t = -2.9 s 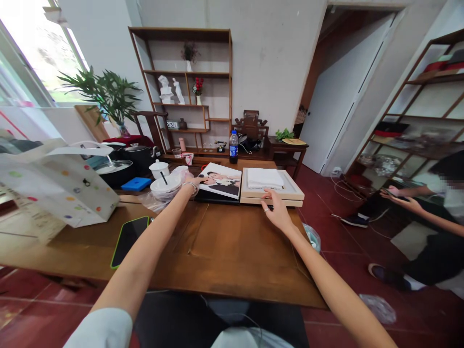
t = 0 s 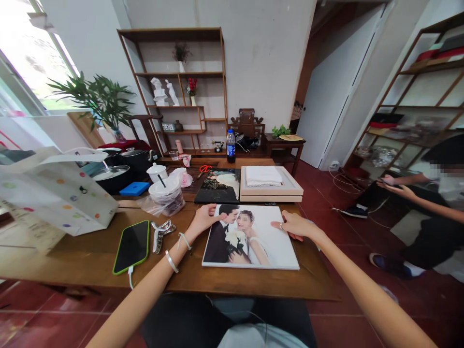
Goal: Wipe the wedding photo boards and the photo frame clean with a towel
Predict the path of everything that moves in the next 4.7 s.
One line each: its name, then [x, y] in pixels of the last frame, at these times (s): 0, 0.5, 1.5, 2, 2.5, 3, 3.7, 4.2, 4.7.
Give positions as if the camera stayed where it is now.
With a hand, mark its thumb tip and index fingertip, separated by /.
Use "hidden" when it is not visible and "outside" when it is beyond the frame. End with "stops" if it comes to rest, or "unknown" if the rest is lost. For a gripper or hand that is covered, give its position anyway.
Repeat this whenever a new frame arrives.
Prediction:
left hand: [227, 219]/[223, 209] [228, 217]/[227, 206] [229, 232]/[231, 217] stops
right hand: [273, 224]/[281, 224] [272, 224]/[283, 226] [271, 171]/[275, 171] [270, 171]/[275, 167] [250, 178]/[248, 169] [255, 180]/[254, 177] [258, 176]/[253, 174] [260, 198]/[256, 191] [272, 180]/[268, 175]

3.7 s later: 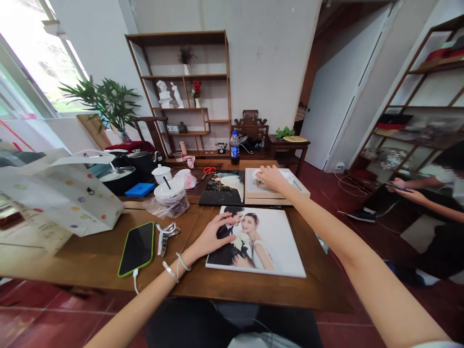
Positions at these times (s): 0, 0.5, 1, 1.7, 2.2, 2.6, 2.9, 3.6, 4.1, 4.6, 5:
white folded towel: [274, 179] [270, 187] [269, 182] [287, 233] [285, 227] [276, 265] [281, 221] [271, 236] [278, 243] [270, 225] [274, 243]
right hand: [264, 179]/[259, 177] [266, 201]/[262, 195] [279, 184]/[275, 178] [295, 256]/[287, 255] [284, 248]/[276, 242] [281, 298]/[269, 288] [280, 237]/[274, 232] [267, 262]/[262, 254] [271, 275]/[265, 267] [262, 248]/[258, 240] [267, 276]/[261, 268]

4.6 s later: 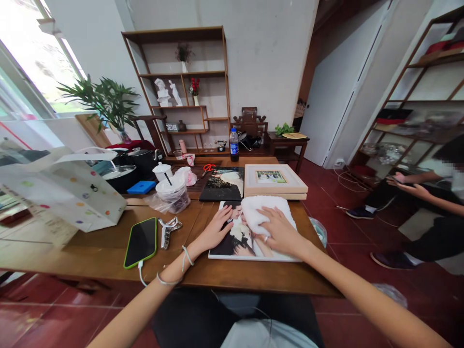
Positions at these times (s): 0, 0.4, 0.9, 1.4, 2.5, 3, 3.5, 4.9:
white folded towel: [268, 215] [272, 230] [268, 215] [267, 244] [269, 254] [276, 210] [262, 250] [244, 245]
right hand: [261, 237]/[257, 230] [266, 262]/[260, 255] [260, 237]/[256, 230] [256, 278]/[256, 267] [261, 293]/[259, 281] [282, 232]/[272, 227] [272, 287]/[262, 281] [231, 280]/[229, 270]

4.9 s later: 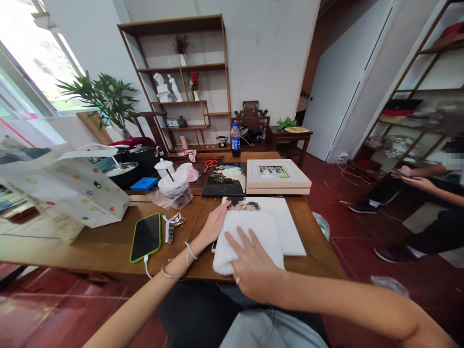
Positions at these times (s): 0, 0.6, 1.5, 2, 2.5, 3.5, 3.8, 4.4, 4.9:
white folded towel: [248, 240] [276, 217] [281, 214] [268, 208] [257, 202] [274, 214] [284, 212] [274, 213] [281, 238]
left hand: [227, 208]/[233, 202] [239, 223]/[237, 208] [238, 224]/[240, 210] [239, 226]/[239, 210] [238, 226]/[239, 210] [233, 219]/[238, 209] stops
right hand: [235, 275]/[233, 265] [278, 238]/[274, 233] [287, 230]/[279, 223] [269, 225]/[261, 222] [261, 211]/[252, 209] [274, 235]/[268, 231] [281, 234]/[275, 230] [273, 234]/[267, 230] [281, 272]/[271, 266]

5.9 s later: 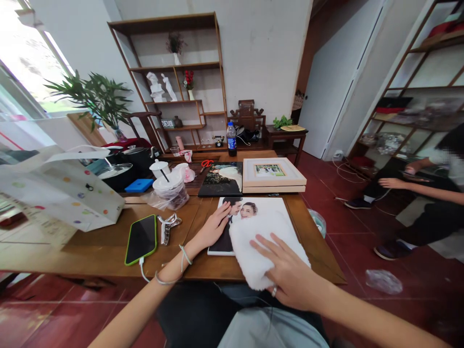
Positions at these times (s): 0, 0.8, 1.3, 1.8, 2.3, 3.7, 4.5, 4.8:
white folded towel: [266, 248] [272, 221] [266, 211] [269, 236] [264, 207] [277, 210] [270, 204] [279, 214]
right hand: [271, 283]/[261, 274] [274, 250]/[265, 245] [269, 235]/[260, 229] [265, 270]/[260, 260] [261, 228]/[254, 222] [282, 233]/[272, 229] [275, 225]/[264, 220] [282, 239]/[272, 235]

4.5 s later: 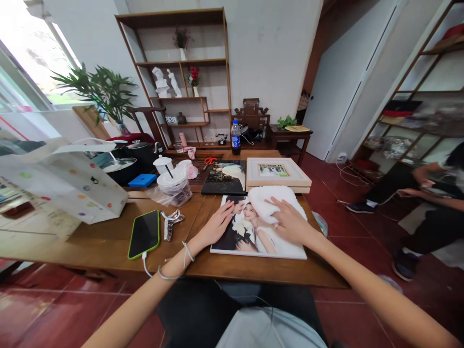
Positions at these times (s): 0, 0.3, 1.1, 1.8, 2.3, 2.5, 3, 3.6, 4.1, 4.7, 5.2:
white folded towel: [276, 205] [285, 216] [275, 205] [271, 242] [274, 207] [256, 221] [255, 235] [255, 200] [262, 202] [275, 251] [282, 205]
right hand: [280, 226]/[268, 221] [287, 240]/[277, 236] [278, 226]/[269, 222] [272, 275]/[268, 272] [265, 225]/[258, 217] [243, 247]/[241, 234] [252, 265]/[244, 255] [256, 208]/[248, 207] [271, 214]/[262, 214] [286, 283]/[264, 271] [288, 226]/[274, 220]

